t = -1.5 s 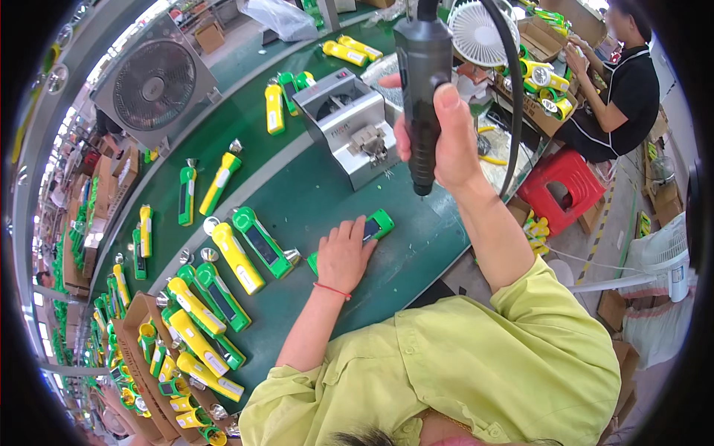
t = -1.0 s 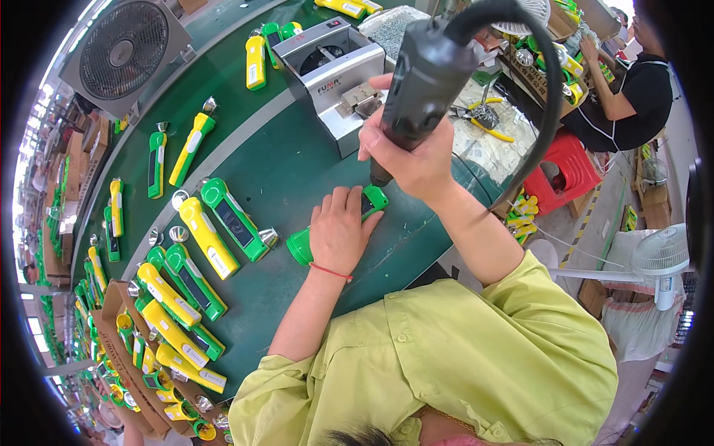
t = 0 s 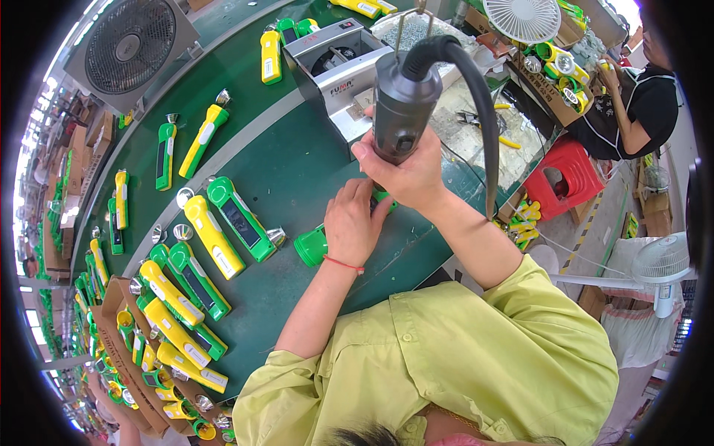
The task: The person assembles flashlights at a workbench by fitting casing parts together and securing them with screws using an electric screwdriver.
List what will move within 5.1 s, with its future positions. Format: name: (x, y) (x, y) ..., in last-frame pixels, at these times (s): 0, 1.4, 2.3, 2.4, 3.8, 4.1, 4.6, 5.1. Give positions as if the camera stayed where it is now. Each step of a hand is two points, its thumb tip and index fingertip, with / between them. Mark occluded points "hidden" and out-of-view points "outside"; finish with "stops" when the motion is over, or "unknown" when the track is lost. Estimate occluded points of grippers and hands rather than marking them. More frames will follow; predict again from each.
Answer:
black electric screwdriver: (404, 106) (401, 111) (385, 117) (387, 114) (448, 122) (492, 113) (501, 150) (501, 164)
green and yellow flashlight: (346, 226) (348, 225) (346, 228) (347, 228) (275, 203) (256, 143) (267, 44) (267, 44)
green and yellow flashlight: (270, 56) (270, 56) (270, 56) (270, 56) (270, 56) (270, 56) (300, 33) (288, 30)
green and yellow flashlight: (288, 32) (288, 32) (288, 32) (288, 32) (288, 32) (288, 32) (288, 32) outside
left hand: (392, 202)/(375, 186) (378, 228)/(353, 204) (367, 236)/(337, 208) (359, 239)/(329, 212) (262, 230)/(257, 197) (237, 133)/(252, 121) (335, 41)/(310, 33) (307, 33)/(289, 34)
right hand: (358, 149)/(371, 112) (355, 155)/(367, 118) (351, 160)/(373, 125) (352, 159)/(374, 123) (402, 165)/(416, 117) (429, 146)/(435, 126) (446, 156)/(461, 116) (448, 157)/(460, 111)

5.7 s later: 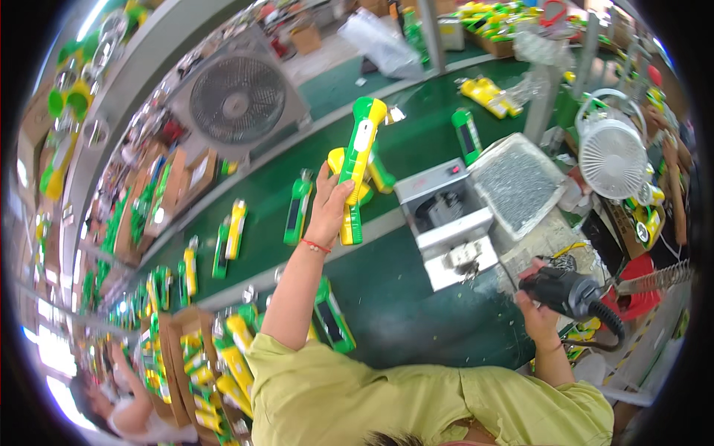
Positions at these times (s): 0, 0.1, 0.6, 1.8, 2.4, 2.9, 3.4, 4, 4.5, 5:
black electric screwdriver: (560, 292) (567, 281) (561, 266) (565, 263) (572, 276) (576, 270) (576, 269) (568, 278) (570, 294) (579, 287)
green and yellow flashlight: (348, 178) (301, 213) (194, 364) hidden hidden hidden hidden hidden hidden hidden
green and yellow flashlight: (359, 162) (319, 201) (208, 339) (179, 324) hidden hidden hidden hidden hidden hidden
green and yellow flashlight: (466, 134) (466, 134) (466, 134) (466, 134) (466, 134) (435, 108) (400, 83) hidden hidden hidden
green and yellow flashlight: (297, 211) (297, 211) (297, 211) (297, 211) (297, 211) (297, 211) (297, 211) (297, 211) (325, 188) (303, 194)
green and yellow flashlight: (345, 211) (345, 211) (345, 211) (345, 211) (345, 211) (345, 211) (345, 211) (345, 211) (345, 211) (310, 204)
left hand: (344, 186)/(330, 165) (312, 224)/(302, 203) (219, 355)/(202, 354) (171, 337)/(168, 321) (204, 221)/(199, 194) (490, 136)/(483, 121) (362, 108)/(359, 90) (168, 353)/(164, 342) (359, 198)/(340, 188) (328, 212)/(310, 206)
right hand: (515, 296)/(533, 262) (521, 292)/(535, 260) (515, 290)/(523, 258) (521, 286)/(531, 256) (529, 287)/(540, 276) (543, 287)/(556, 269) (535, 291)/(555, 261) (517, 300)/(531, 283) (513, 301)/(536, 266) (517, 294)/(532, 273)

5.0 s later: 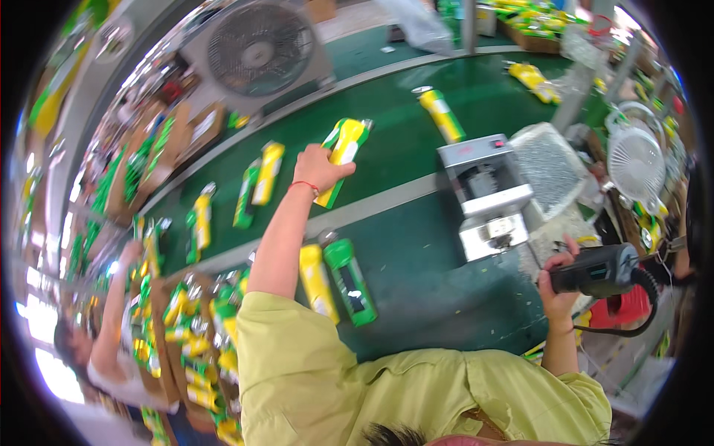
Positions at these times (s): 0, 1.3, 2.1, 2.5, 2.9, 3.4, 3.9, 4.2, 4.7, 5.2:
black electric screwdriver: (595, 271) (622, 297) (557, 285) (600, 295) (600, 308) (609, 297) (600, 310) (600, 292) (559, 277) (590, 240)
green and yellow flashlight: (349, 281) (370, 287) (458, 314) (456, 314) (456, 314) (456, 314) (456, 314) (456, 314) (456, 314) (454, 307)
left hand: (351, 173)/(329, 167) (370, 294)/(385, 282) (468, 315)/(480, 287) (491, 338)/(491, 331) (487, 336)/(488, 330) (495, 341)/(493, 335) (488, 332)/(485, 326) (490, 316)/(491, 311) (483, 308)/(484, 291) (481, 305)/(470, 282)
right hand: (538, 272)/(553, 253) (553, 323)/(574, 277) (503, 319)/(548, 265) (524, 334)/(575, 261) (515, 344)/(526, 328) (541, 345)/(579, 263) (515, 334)/(560, 265) (517, 307)/(557, 270) (499, 299)/(534, 266) (523, 260)/(552, 241)

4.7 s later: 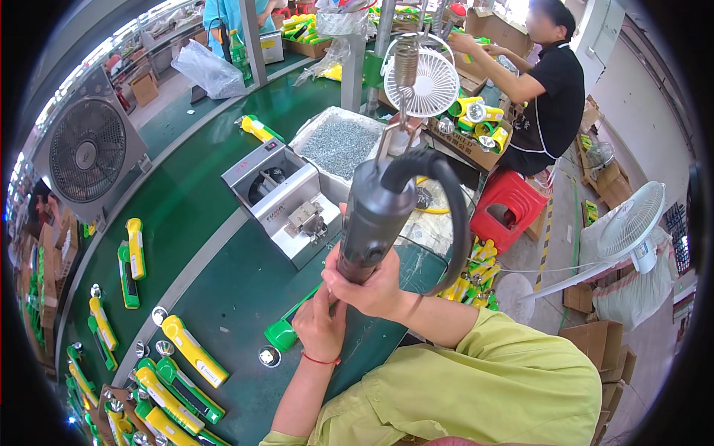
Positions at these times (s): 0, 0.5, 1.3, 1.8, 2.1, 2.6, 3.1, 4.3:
black electric screwdriver: (374, 220) (377, 166) (343, 195) (356, 211) (385, 133) (320, 153) (405, 184) (347, 141)
green and yellow flashlight: (299, 318) (306, 310) (302, 311) (301, 311) (308, 293) (314, 292) hidden (324, 270)
left hand: (344, 296)/(328, 280) (345, 295)/(320, 281) (343, 295)/(318, 287) (342, 301)/(322, 284) (351, 290)/(331, 267) (316, 323)/(297, 297) unknown
right hand: (325, 275)/(338, 226) (323, 228)/(342, 194) (308, 249)/(315, 200) (318, 258)/(329, 208) (326, 181)/(344, 153) (293, 198)/(305, 164) (345, 231)/(359, 220) (292, 197)/(305, 168)

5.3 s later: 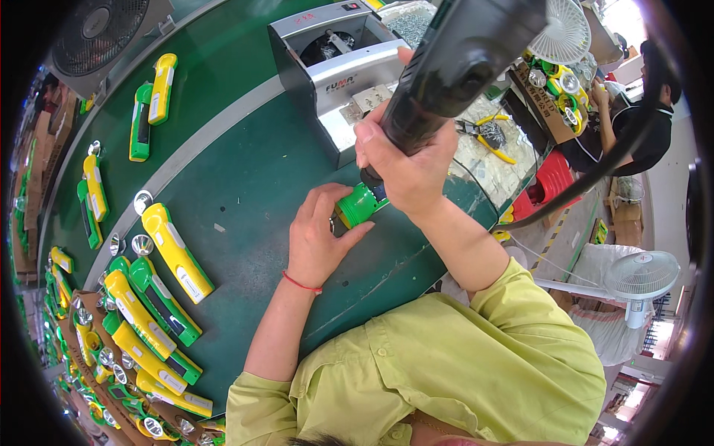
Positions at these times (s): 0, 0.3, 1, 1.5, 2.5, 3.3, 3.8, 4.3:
black electric screwdriver: (452, 69) (426, 72) (548, 79) (475, 37) (493, 185) (486, 150) (531, 115) (485, 29)
green and yellow flashlight: (374, 197) (369, 201) (384, 181) (381, 183) (389, 183) (196, 64) outside outside
green and yellow flashlight: (141, 122) (141, 122) (141, 122) (141, 122) (141, 122) (141, 122) (164, 71) (320, 229)
left hand: (366, 225)/(346, 190) (367, 226)/(348, 195) (359, 215)/(346, 184) (356, 218)/(346, 181) (362, 221)/(353, 182) (186, 53)/(161, 46) (154, 95)/(139, 87) (364, 229)/(360, 195)
right hand: (357, 133)/(387, 86) (339, 145)/(364, 94) (446, 81)/(472, 60) (384, 79)/(417, 47) (376, 203)/(398, 163) (394, 178)/(436, 107) (434, 132)/(480, 71) (394, 65)/(425, 39)

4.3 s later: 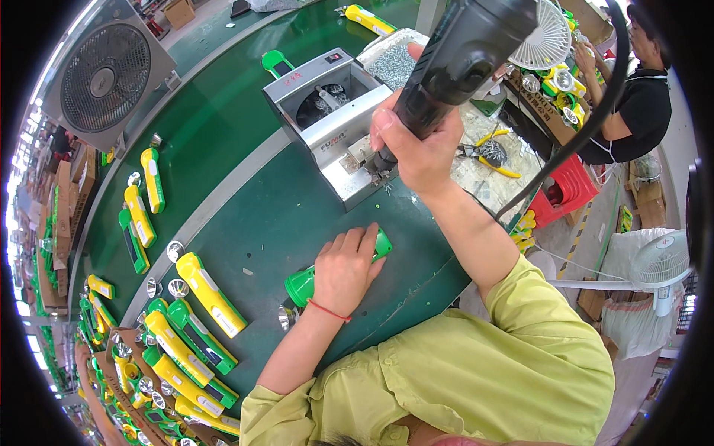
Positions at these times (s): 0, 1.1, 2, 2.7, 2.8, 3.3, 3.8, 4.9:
black electric screwdriver: (455, 67) (425, 137) (458, 72) (434, 118) (426, 115) (409, 143) (477, 75) (463, 188)
green and yellow flashlight: (338, 265) (350, 260) (368, 244) (385, 232) (385, 231) (395, 224) (378, 212) (378, 215)
left hand: (379, 261)/(373, 231) (388, 255)/(369, 233) (355, 281)/(332, 247) (387, 255)/(361, 230) (386, 254)/(361, 231) (377, 259)/(360, 229) (358, 257)/(342, 225) (365, 250)/(355, 217)
right hand: (376, 122)/(402, 89) (373, 198)/(397, 135) (371, 134)/(394, 95) (354, 195)/(375, 149) (356, 194)/(376, 132) (347, 204)/(366, 151) (384, 121)/(424, 66) (365, 227)/(384, 166)

